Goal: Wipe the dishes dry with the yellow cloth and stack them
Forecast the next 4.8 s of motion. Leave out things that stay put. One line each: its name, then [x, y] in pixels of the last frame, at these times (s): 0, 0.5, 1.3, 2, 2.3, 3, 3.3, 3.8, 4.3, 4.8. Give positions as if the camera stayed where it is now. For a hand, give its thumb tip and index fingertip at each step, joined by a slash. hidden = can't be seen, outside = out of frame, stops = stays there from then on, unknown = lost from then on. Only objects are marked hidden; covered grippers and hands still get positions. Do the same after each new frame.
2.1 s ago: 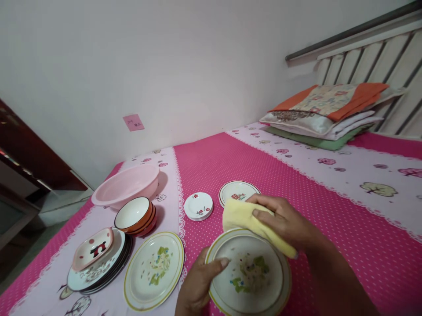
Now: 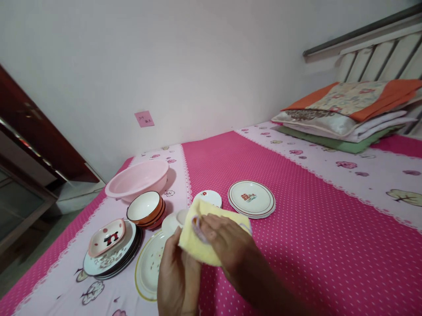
yellow cloth: [208, 231] [204, 235] [241, 214] [202, 255] [207, 235] [248, 222] [232, 235] [279, 198] [229, 233] [220, 222]
yellow-rimmed floral plate: [190, 230] [202, 216] [210, 223] [207, 222] [226, 223] [219, 226] [207, 226] [213, 225] [205, 225] [233, 229]
left hand: [181, 227]/[186, 209] [182, 232]/[190, 217] [205, 247]/[198, 218] [175, 235]/[201, 230] [206, 234]/[213, 221] [191, 232]/[201, 216] [178, 232]/[187, 214] [181, 231]/[195, 212] [173, 232]/[188, 212] [204, 233]/[211, 219]
right hand: [216, 240]/[199, 223] [209, 254]/[188, 235] [246, 218]/[234, 207] [203, 272]/[196, 268] [212, 244]/[200, 236] [253, 220]/[245, 210] [243, 240]/[225, 231] [277, 195]/[274, 188] [246, 243]/[226, 241] [218, 232]/[209, 224]

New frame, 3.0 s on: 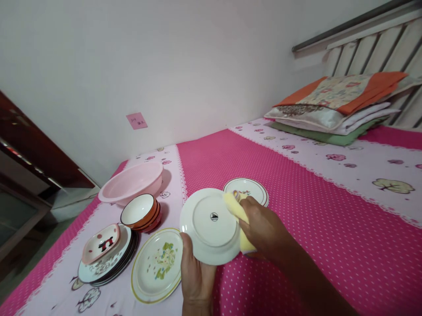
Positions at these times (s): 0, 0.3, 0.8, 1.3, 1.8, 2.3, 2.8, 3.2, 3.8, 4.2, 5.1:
yellow cloth: [240, 219] [224, 234] [265, 195] [220, 232] [211, 222] [244, 214] [233, 226] [256, 219] [271, 232] [337, 185] [343, 179]
yellow-rimmed floral plate: [212, 226] [200, 226] [206, 225] [199, 225] [225, 227] [222, 226] [214, 219] [227, 212] [229, 219] [211, 211] [245, 192]
left hand: [183, 233]/[194, 216] [171, 234]/[180, 215] [175, 232]/[188, 213] [167, 234]/[181, 213] [198, 233]/[204, 218] [217, 236]/[220, 233] [228, 235]/[220, 214] [227, 237]/[213, 211] [205, 228]/[201, 224] [197, 228]/[190, 223] [234, 200]/[232, 202]
right hand: [245, 217]/[237, 207] [234, 238]/[217, 230] [263, 192]/[260, 185] [237, 240]/[217, 240] [209, 231]/[199, 225] [248, 212]/[240, 197] [215, 227]/[220, 214] [241, 197]/[239, 194] [256, 189]/[247, 190] [395, 168]/[356, 159] [383, 166]/[361, 160]

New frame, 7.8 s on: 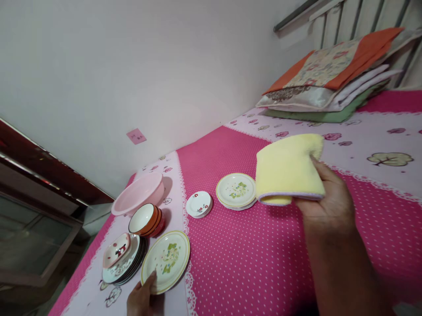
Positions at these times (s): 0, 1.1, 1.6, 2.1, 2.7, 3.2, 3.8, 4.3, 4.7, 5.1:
yellow cloth: [289, 169] hidden [247, 179] [197, 216] [201, 200] [189, 242] [224, 204] [195, 247] [224, 194] [215, 222]
yellow-rimmed floral plate: [166, 262] [197, 221] [191, 225] [187, 229] [203, 236] [195, 228] [209, 232] [205, 230] [217, 238] [223, 259]
left hand: [157, 270]/[149, 272] [187, 236]/[188, 218] [184, 235]/[184, 223] [171, 233]/[181, 220] [183, 230]/[194, 216] [173, 238]/[187, 222] [189, 230]/[202, 218] [178, 236]/[193, 232] [201, 230]/[209, 222] [209, 244]/[215, 233]

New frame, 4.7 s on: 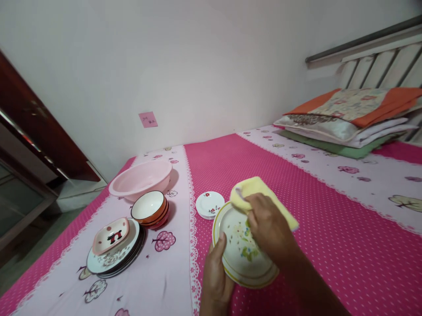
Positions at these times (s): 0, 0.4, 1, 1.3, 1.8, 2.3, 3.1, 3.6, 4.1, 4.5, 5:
yellow cloth: [259, 197] [253, 225] [265, 223] [241, 225] [235, 229] [205, 251] [237, 206] [220, 238] [201, 250] [237, 230] [240, 218]
yellow-rimmed floral plate: [246, 243] [258, 269] [238, 249] [208, 225] [206, 211] [192, 229] [228, 242] [195, 227] [207, 228] [218, 230] [226, 233]
left hand: [226, 230]/[234, 224] [240, 249]/[242, 238] [216, 235]/[215, 223] [191, 229]/[192, 220] [195, 223]/[194, 214] [167, 230]/[179, 210] [195, 232]/[211, 219] [162, 234]/[177, 217] unknown
right hand: [253, 211]/[243, 204] [253, 233]/[237, 216] [248, 215]/[247, 208] [232, 207]/[230, 207] [226, 217]/[225, 218] [213, 249]/[195, 237] [245, 219]/[230, 199] [231, 249]/[215, 235] [207, 256]/[199, 254] [246, 236]/[230, 228] [248, 225]/[234, 220]

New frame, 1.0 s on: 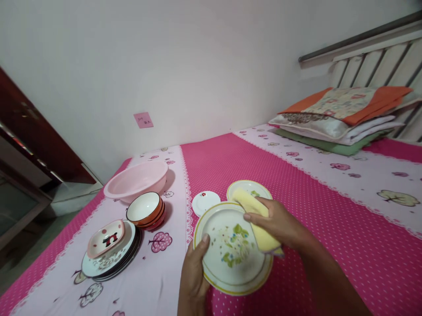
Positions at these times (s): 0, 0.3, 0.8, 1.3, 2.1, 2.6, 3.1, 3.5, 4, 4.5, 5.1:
yellow cloth: [258, 221] [236, 224] [230, 228] [199, 251] [230, 205] [214, 237] [196, 251] [231, 229] [234, 217] [217, 230] [236, 233]
yellow-rimmed floral plate: [233, 248] [203, 225] [201, 211] [187, 229] [223, 241] [191, 228] [202, 229] [213, 229] [221, 233] [228, 238] [202, 228]
left hand: [211, 234]/[210, 223] [187, 230]/[188, 220] [190, 223]/[190, 215] [162, 231]/[174, 211] [190, 232]/[206, 219] [157, 236]/[173, 218] unknown
right hand: [242, 214]/[241, 207] [226, 207]/[225, 206] [220, 216]/[220, 217] [207, 249]/[189, 238] [238, 218]/[224, 199] [226, 248]/[210, 234] [201, 256]/[193, 255] [240, 235]/[224, 227] [242, 224]/[228, 219] [212, 241]/[199, 233] [238, 225]/[229, 207]

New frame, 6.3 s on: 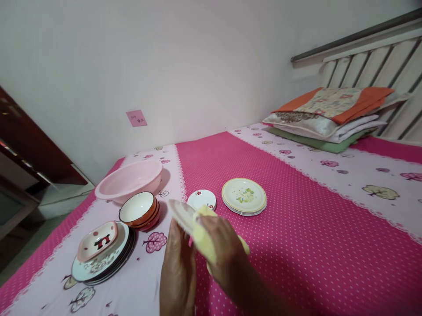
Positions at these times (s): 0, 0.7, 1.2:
yellow cloth: [208, 235] [230, 237] [231, 267]
yellow-rimmed floral plate: [188, 221] [209, 205] [196, 207]
left hand: [176, 222]/[182, 207] [203, 225]/[195, 213] [190, 226]/[186, 221]
right hand: [210, 236]/[201, 216] [227, 208]/[228, 194] [232, 233]/[225, 232]

